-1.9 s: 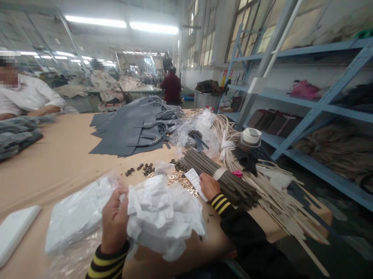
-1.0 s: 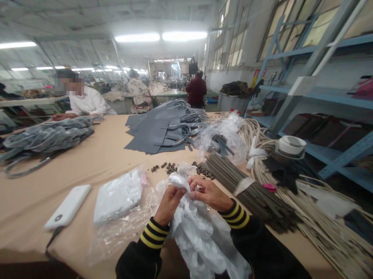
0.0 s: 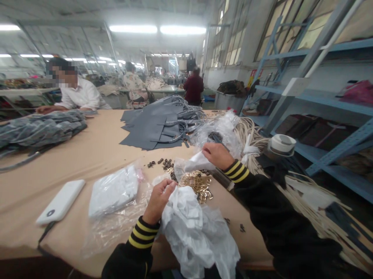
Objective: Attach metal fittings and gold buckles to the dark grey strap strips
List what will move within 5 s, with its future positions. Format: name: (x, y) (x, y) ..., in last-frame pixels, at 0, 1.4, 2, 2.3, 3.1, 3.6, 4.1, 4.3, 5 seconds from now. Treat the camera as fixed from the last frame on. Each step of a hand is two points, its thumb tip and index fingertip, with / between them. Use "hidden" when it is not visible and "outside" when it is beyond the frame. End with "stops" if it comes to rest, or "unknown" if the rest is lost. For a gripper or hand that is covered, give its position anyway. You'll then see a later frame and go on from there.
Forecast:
crumpled white wrapping paper: (192, 221) (200, 203) (201, 206) (197, 212) (197, 202) (189, 208) (186, 199) (186, 198) (201, 202)
left hand: (176, 184)/(176, 189) (192, 168)/(194, 174) (190, 171)/(191, 169) (192, 175)/(187, 167) (185, 164)/(187, 172) (181, 168)/(185, 169) (172, 170)/(175, 168) (169, 168)/(168, 164) (194, 185)/(197, 188)
right hand: (206, 149)/(205, 152) (210, 168)/(204, 167) (211, 151)/(203, 147) (210, 146)/(201, 142) (194, 166)/(190, 155) (217, 153)/(210, 152) (217, 145)/(212, 145) (210, 146)/(208, 148) (207, 140)/(206, 145)

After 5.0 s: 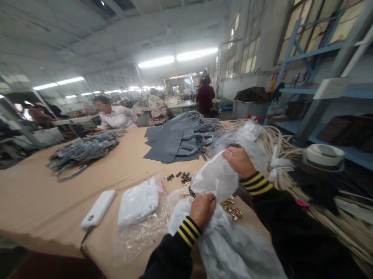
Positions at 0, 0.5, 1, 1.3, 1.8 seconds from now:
crumpled white wrapping paper: (221, 221) (225, 232) (224, 226) (215, 220) (211, 221)
left hand: (213, 201)/(217, 204) (216, 198)/(210, 186) (204, 203)/(209, 205) (192, 198)/(198, 198) (200, 196)/(198, 196)
right hand: (223, 154)/(223, 159) (229, 148)/(227, 152) (232, 148)/(232, 153) (236, 145)/(238, 151) (221, 147)/(224, 153)

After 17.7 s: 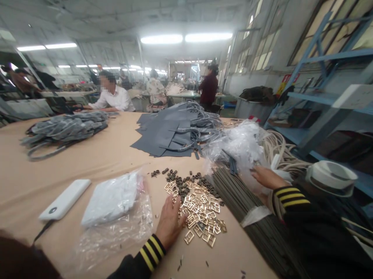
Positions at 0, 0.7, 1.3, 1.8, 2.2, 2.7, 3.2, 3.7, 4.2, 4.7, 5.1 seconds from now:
dark grey strap strip: hidden hidden (225, 172) outside outside outside outside outside (199, 275) (198, 266) (196, 270)
small dark loop fitting: hidden hidden hidden (163, 267) outside (171, 271) (177, 271) (172, 272) hidden hidden hidden
left hand: (183, 212)/(179, 197) (184, 233)/(184, 220) (173, 232)/(174, 224) (165, 256)/outside (172, 263)/outside (168, 278)/(173, 277) (155, 260)/(157, 251) (170, 256)/(168, 268) (168, 231)/(172, 230) (175, 216)/(178, 219) (176, 238)/(177, 233)
right hand: (252, 172)/(250, 172) (225, 199)/(221, 199) (223, 185)/(223, 182) outside outside outside (177, 276)/(178, 272) outside/(173, 277) (189, 259)/(193, 270) (187, 254)/(192, 262) (187, 256)/(188, 266)

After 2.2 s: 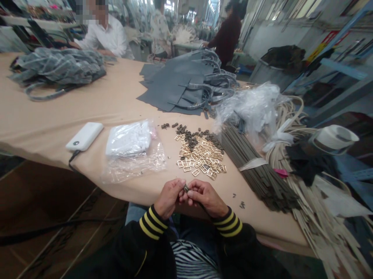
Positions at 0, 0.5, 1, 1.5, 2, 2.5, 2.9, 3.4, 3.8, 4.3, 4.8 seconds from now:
dark grey strap strip: (197, 198) (197, 200) (198, 196) (196, 198) (205, 189) (204, 185) (204, 186) (202, 187) (203, 189) (201, 191) (199, 181)
small dark loop fitting: hidden hidden hidden hidden hidden hidden (191, 168) (190, 175) (194, 179) (193, 182) (195, 176)
left hand: (187, 180)/(184, 191) (183, 188)/(186, 189) (172, 178)/(173, 174) (183, 178)/(181, 185) (180, 165)/(182, 165) (185, 157)/(186, 160) (189, 167)/(188, 165) (191, 176)/(192, 174) (194, 180)/(193, 177) (194, 179)/(190, 185) (182, 164)/(183, 167)
right hand: (187, 194)/(188, 194) (184, 189)/(185, 190) (190, 187)/(189, 186) (187, 189)/(185, 189) (198, 181)/(200, 187) (197, 178)/(199, 184) (197, 177)/(197, 184) (198, 179)/(198, 185) (197, 183)/(198, 187) (194, 185)/(194, 190) (196, 180)/(196, 184)

